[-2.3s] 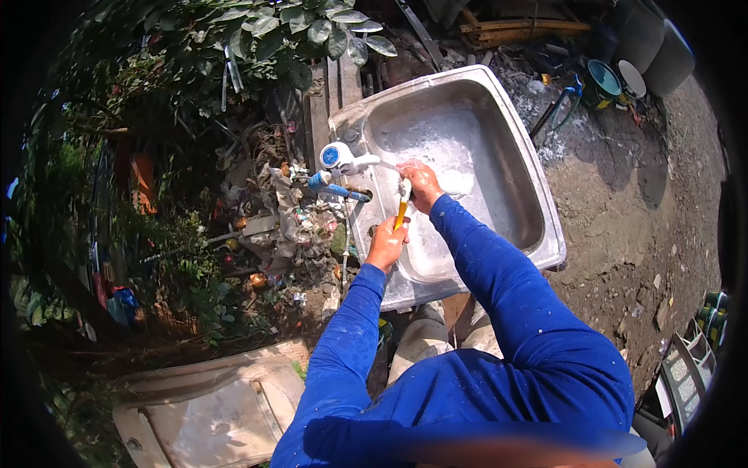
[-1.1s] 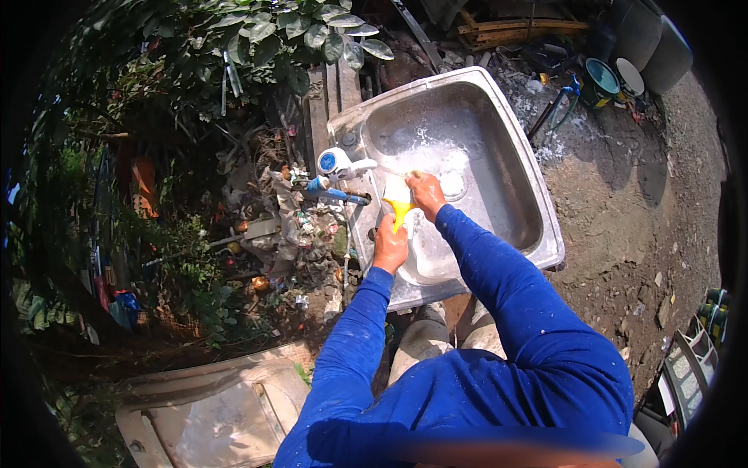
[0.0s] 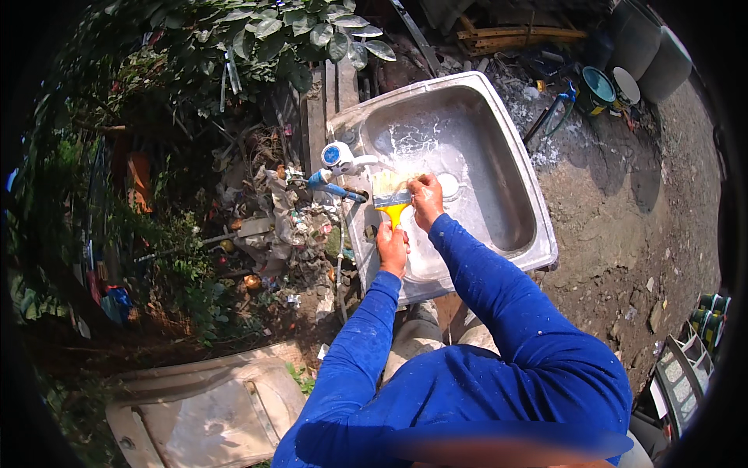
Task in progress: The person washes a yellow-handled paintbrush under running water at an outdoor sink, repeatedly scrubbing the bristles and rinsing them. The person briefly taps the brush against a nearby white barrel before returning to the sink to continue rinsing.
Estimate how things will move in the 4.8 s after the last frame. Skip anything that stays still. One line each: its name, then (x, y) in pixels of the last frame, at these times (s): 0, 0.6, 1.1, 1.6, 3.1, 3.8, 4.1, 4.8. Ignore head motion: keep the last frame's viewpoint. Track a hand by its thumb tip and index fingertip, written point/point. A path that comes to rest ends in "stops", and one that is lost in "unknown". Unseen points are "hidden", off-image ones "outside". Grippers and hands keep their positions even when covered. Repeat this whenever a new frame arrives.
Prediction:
yellow-handled paintbrush: (393, 204) (398, 206) (402, 200) (406, 196) (404, 187) (402, 196) (404, 196) (404, 188)
left hand: (399, 225)/(399, 226) (402, 231)/(402, 229) (405, 223)/(404, 221) (410, 206)/(406, 199) (411, 200)/(407, 191) (414, 207)/(417, 204) (418, 209)/(423, 203) (412, 206)/(410, 197)
right hand: (409, 185)/(412, 182) (399, 181)/(397, 184) (406, 180)/(406, 176) (405, 187)/(411, 174) (392, 191)/(403, 167) (395, 184)/(394, 174) (401, 170)/(404, 165) (385, 189)/(397, 178)

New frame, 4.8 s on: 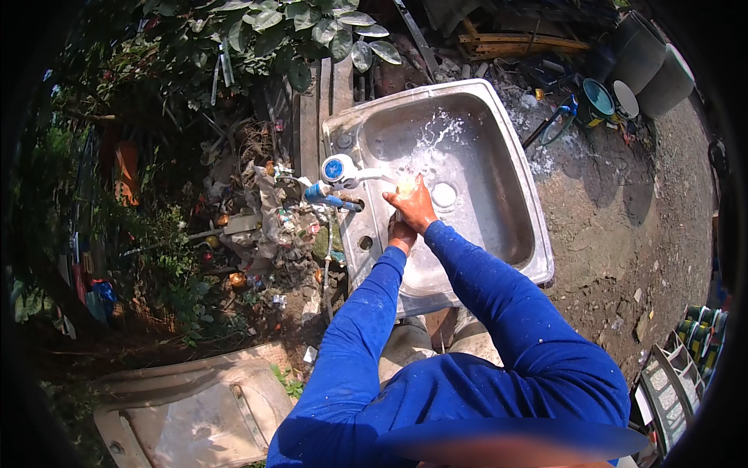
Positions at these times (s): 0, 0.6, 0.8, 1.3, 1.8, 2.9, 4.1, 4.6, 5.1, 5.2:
yellow-handled paintbrush: (403, 195) (409, 193) (405, 197) (400, 211) (407, 212) (407, 217) (412, 216) stops
left hand: (410, 214)/(407, 204) (416, 211)/(411, 201) (413, 213)/(411, 203) (409, 218)/(408, 212) (419, 224)/(423, 222) (403, 196)/(403, 186) (398, 198)/(393, 186) (410, 185)/(409, 180) (410, 199)/(409, 189) (411, 198)/(412, 187)
right hand: (386, 197)/(398, 186) (399, 193)/(401, 187) (398, 194)/(401, 185) (395, 185)/(399, 181) (410, 180)/(413, 183) (407, 195)/(404, 195) (410, 186)/(410, 189) (418, 191)/(415, 192) (417, 194)/(411, 188) (423, 192)/(417, 184)

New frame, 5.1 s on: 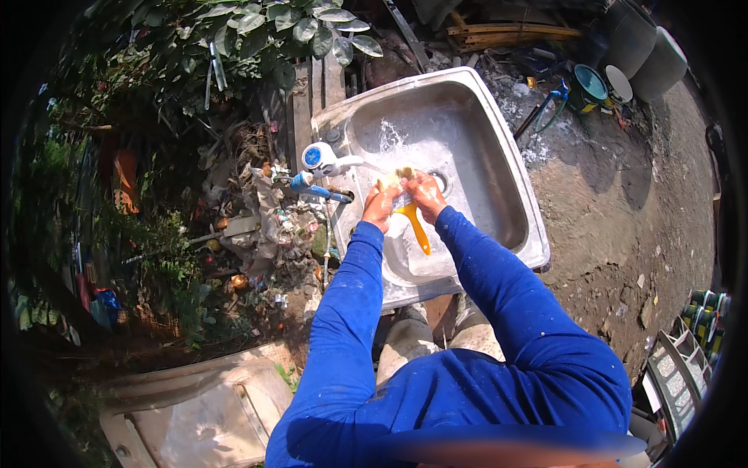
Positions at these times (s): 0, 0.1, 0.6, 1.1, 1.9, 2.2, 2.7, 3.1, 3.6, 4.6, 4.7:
yellow-handled paintbrush: (406, 207) (405, 205) (396, 214) (403, 212) (400, 236) (399, 246) (401, 245) (402, 244) (404, 243) (406, 221) (406, 219)
left hand: (398, 190)/(396, 179) (399, 189)/(399, 178) (373, 183)/(386, 182) (396, 185)/(394, 172) (357, 163)/(386, 164) (360, 165)/(385, 163) stops
right hand: (404, 184)/(397, 178) (409, 181)/(402, 174) (390, 194)/(391, 192) (399, 180)/(398, 181) (361, 179)/(362, 173) (365, 177)/(364, 170) unknown

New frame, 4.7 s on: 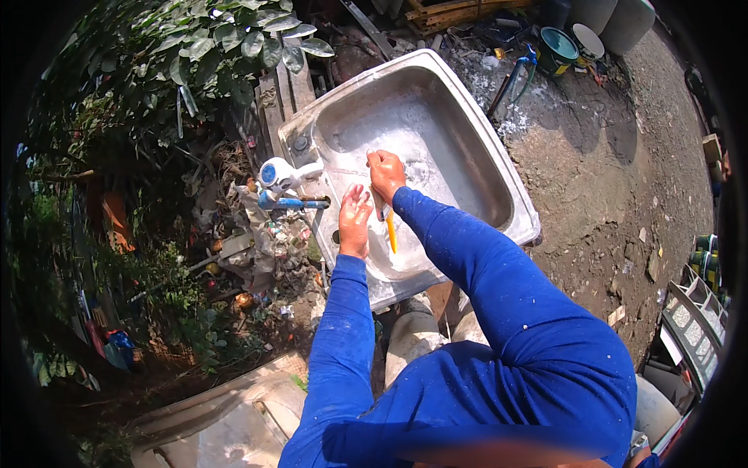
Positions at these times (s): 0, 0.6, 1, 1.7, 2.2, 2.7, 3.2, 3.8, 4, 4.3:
yellow-handled paintbrush: (386, 214) (380, 198) (388, 197) (381, 204) (378, 206) (376, 202) (381, 202) (383, 181) (379, 180) (365, 174)
left hand: (368, 202)/(363, 186) (359, 175)/(360, 173) (368, 175)/(371, 173) (360, 178)/(360, 172) (354, 184)/(349, 177) (355, 184)/(352, 174) (359, 189)/(357, 179) (344, 165)/(355, 158) (343, 160)/(360, 154) (333, 159)/(344, 154)
right hand: (371, 154)/(371, 166) (380, 157)/(380, 157) (390, 168)/(385, 173) (379, 177)/(375, 176) (372, 181)/(368, 183) (367, 176)/(365, 178) (373, 183)/(369, 177) (396, 198)/(394, 195) (401, 203)/(397, 200) (389, 201)/(383, 198)

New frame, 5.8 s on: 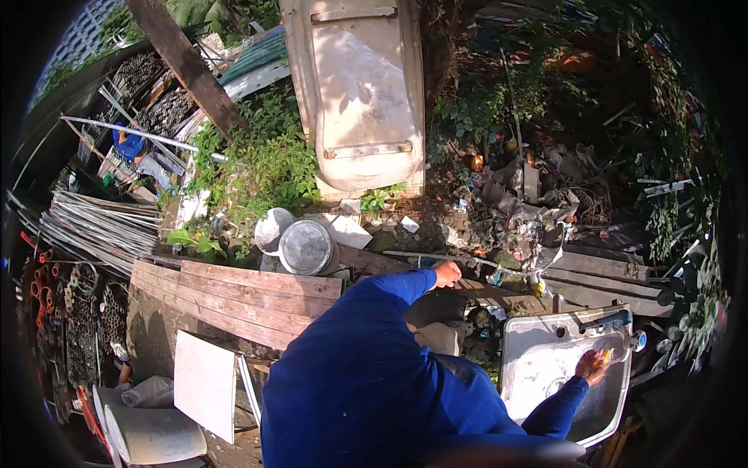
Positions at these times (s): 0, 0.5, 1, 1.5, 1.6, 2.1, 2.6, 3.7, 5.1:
yellow-handled paintbrush: (605, 356) (621, 372) (610, 376) (608, 359) (603, 354) (600, 359) (597, 373) (576, 359) (574, 351)
left hand: (461, 277)/(461, 277) (408, 294)/(408, 292) (439, 257)/(439, 258) (391, 291)/(397, 281) (399, 291)/(404, 283) (523, 316)/(524, 315) (591, 368)/(585, 375) (566, 363)/(568, 367) (559, 355)/(556, 355)
right hand: (604, 360)/(605, 352) (612, 361)/(614, 355) (612, 370)/(609, 368) (608, 355)/(608, 348) (616, 355)/(615, 351) (593, 362)/(590, 358) (591, 374)/(589, 369) (585, 370)/(581, 368) (588, 364)/(589, 364)

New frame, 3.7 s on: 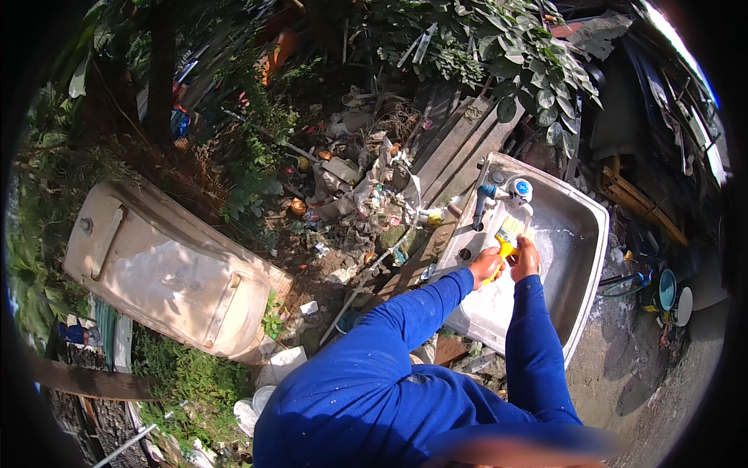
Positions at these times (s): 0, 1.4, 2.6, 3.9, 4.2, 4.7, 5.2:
yellow-handled paintbrush: (506, 243) (495, 244) (501, 252) (507, 257) (501, 257) (502, 257) (507, 261)
left hand: (502, 259)/(508, 257) (490, 261)/(488, 263) (504, 255)/(505, 258) (506, 231)/(508, 231) (509, 239)/(509, 235) (505, 236)/(506, 227) (503, 236)/(502, 230)

